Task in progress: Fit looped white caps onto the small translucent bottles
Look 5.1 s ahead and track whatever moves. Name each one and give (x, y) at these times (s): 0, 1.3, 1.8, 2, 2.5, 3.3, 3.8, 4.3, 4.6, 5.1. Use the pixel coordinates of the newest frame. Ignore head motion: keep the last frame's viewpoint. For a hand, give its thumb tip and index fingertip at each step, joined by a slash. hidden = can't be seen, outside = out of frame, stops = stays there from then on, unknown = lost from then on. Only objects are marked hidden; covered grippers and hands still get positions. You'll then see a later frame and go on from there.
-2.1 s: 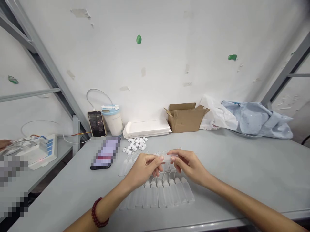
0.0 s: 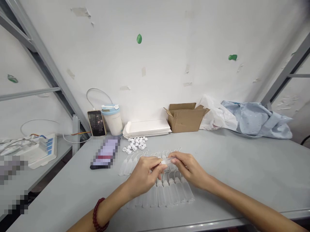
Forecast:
small translucent bottle: (170, 161) (180, 139) (179, 136) stops
small translucent bottle: hidden (186, 162) (187, 161) (187, 161) (179, 151) (171, 159) (170, 161) stops
white bottle cap: (163, 162) (174, 139) (174, 136) stops
white bottle cap: hidden hidden (144, 147) (146, 147) (158, 156) (162, 157) (163, 159) (163, 162) stops
left hand: (165, 164)/(160, 178) (143, 150)/(145, 155) (144, 149)/(146, 148) (148, 148)/(148, 147) (158, 153)/(156, 150) (161, 156)/(161, 154) (165, 161)/(168, 161) (166, 163)/(168, 167) (166, 162)/(169, 162) (167, 164)/(168, 163)
right hand: (172, 158)/(169, 165) (180, 138)/(178, 135) (186, 157)/(193, 160) (187, 159)/(194, 161) (177, 151)/(179, 156) (169, 156)/(165, 162) (170, 153)/(170, 156) stops

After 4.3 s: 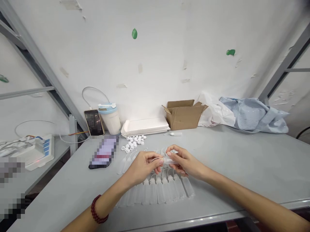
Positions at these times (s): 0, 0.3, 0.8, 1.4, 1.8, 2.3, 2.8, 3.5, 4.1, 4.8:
small translucent bottle: (169, 160) (170, 159) (170, 160) (169, 155) (169, 157) (169, 157) (169, 159) (169, 159) (170, 159) (177, 139)
white bottle cap: (162, 160) (162, 159) (163, 159) (161, 156) (161, 158) (161, 157) (162, 160) (162, 160) (163, 161) (170, 137)
left hand: (164, 160)/(166, 164) (165, 160)/(168, 159) (166, 161)/(166, 160) (163, 154)/(161, 167) (164, 160)/(165, 158) (164, 155)/(162, 170) (163, 164)/(165, 162) (164, 159)/(160, 174) (163, 165)/(163, 167) (139, 144)/(145, 141)
right hand: (168, 151)/(169, 155) (168, 150)/(170, 155) (168, 151)/(169, 155) (167, 156)/(165, 156) (168, 154)/(165, 159) (169, 157)/(166, 157) (169, 153)/(177, 163) (170, 156)/(169, 162) (169, 153)/(179, 162) (176, 141)/(173, 136)

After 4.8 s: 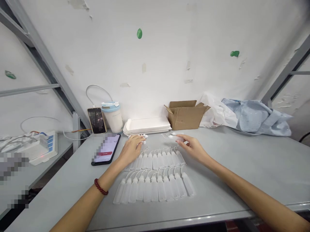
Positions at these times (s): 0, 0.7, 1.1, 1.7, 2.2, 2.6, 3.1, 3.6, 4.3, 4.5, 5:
small translucent bottle: (181, 158) (181, 158) (181, 158) (181, 158) (180, 157) (178, 147) (170, 162) (172, 158) stops
white bottle cap: hidden hidden hidden (147, 144) (154, 149) (158, 152) (162, 154) (164, 156) (165, 160) stops
left hand: (141, 142)/(146, 140) (144, 145)/(149, 145) (142, 146)/(148, 146) (147, 145)/(150, 142) (155, 151)/(157, 148) (158, 153)/(160, 150) (164, 154)/(165, 152) (165, 156)/(167, 155) (166, 161)/(169, 159) (167, 160)/(167, 158) (167, 157)/(166, 165)
right hand: (178, 140)/(174, 136) (182, 139)/(179, 137) (180, 141)/(177, 141) (179, 148)/(183, 153) (180, 155)/(189, 159) (176, 149)/(182, 154) (168, 164)/(170, 168) (170, 157)/(168, 163) (172, 156)/(166, 157) (171, 157)/(167, 156) (170, 161)/(166, 157)

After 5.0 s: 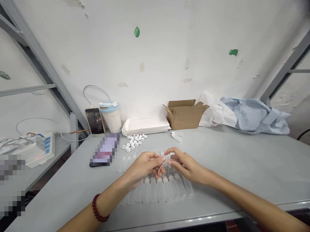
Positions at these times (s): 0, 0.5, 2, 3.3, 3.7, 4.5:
left hand: (166, 157)/(166, 165) (168, 164)/(169, 163) (166, 156)/(161, 172) (168, 162)/(163, 174) (165, 156)/(165, 172) (167, 158)/(165, 174)
right hand: (169, 161)/(165, 157) (170, 156)/(167, 157) (168, 159)/(166, 157) (171, 159)/(171, 168) (170, 162)/(166, 164) (172, 163)/(167, 162)

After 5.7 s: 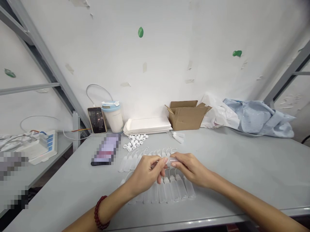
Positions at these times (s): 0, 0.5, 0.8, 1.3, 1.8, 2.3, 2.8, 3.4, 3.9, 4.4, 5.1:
small translucent bottle: (171, 160) (172, 159) (177, 143) (180, 140) stops
small translucent bottle: hidden hidden (175, 159) (175, 159) (175, 159) (175, 159) (176, 159) (176, 152) (172, 156) stops
white bottle cap: (165, 160) (165, 159) (171, 142) (174, 139) (174, 137) stops
white bottle cap: hidden hidden hidden hidden hidden (144, 143) (149, 146) (157, 151) (160, 152) (163, 155) (164, 157)
left hand: (168, 159)/(165, 176) (166, 158)/(164, 170) (143, 142)/(146, 144) (142, 144)/(146, 145) (142, 145)/(145, 149) (143, 146)/(147, 146) (149, 148)/(153, 145) (158, 151)/(160, 152) (162, 155)/(163, 150) (164, 157)/(166, 154) (166, 158)/(166, 160)
right hand: (172, 161)/(170, 167) (171, 159)/(172, 168) (178, 144)/(174, 145) (182, 141)/(179, 139) (183, 140)/(179, 142) (182, 150)/(183, 155) (176, 157)/(183, 161) (176, 153)/(183, 156) (173, 155)/(170, 162) (172, 153)/(177, 166) (170, 158)/(170, 159)

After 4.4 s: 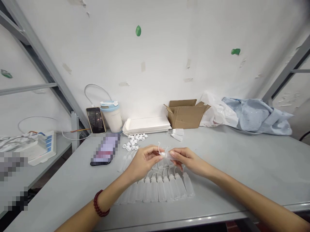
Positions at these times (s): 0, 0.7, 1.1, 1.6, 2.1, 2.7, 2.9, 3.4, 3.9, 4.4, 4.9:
white bottle cap: (162, 154) (163, 156) (164, 156) (165, 158) (164, 160) (163, 158) (163, 158) (163, 160) (163, 158) (164, 160) (164, 157)
left hand: (163, 156)/(165, 153) (165, 157)/(165, 160) (166, 158)/(167, 158) (165, 161)/(168, 158) (166, 160)/(165, 172) (166, 160)/(165, 165) (165, 156)/(162, 170) (167, 163)/(163, 174) (165, 155)/(165, 170) (166, 163)/(158, 176) (161, 159)/(161, 163)
right hand: (171, 152)/(176, 165) (169, 157)/(169, 158) (170, 154)/(170, 160) (170, 153)/(175, 163) (169, 156)/(178, 167) (168, 158)/(174, 167) (169, 160)/(167, 160) (171, 159)/(170, 165) (169, 161)/(166, 159) (170, 159)/(173, 169) (170, 155)/(177, 165)

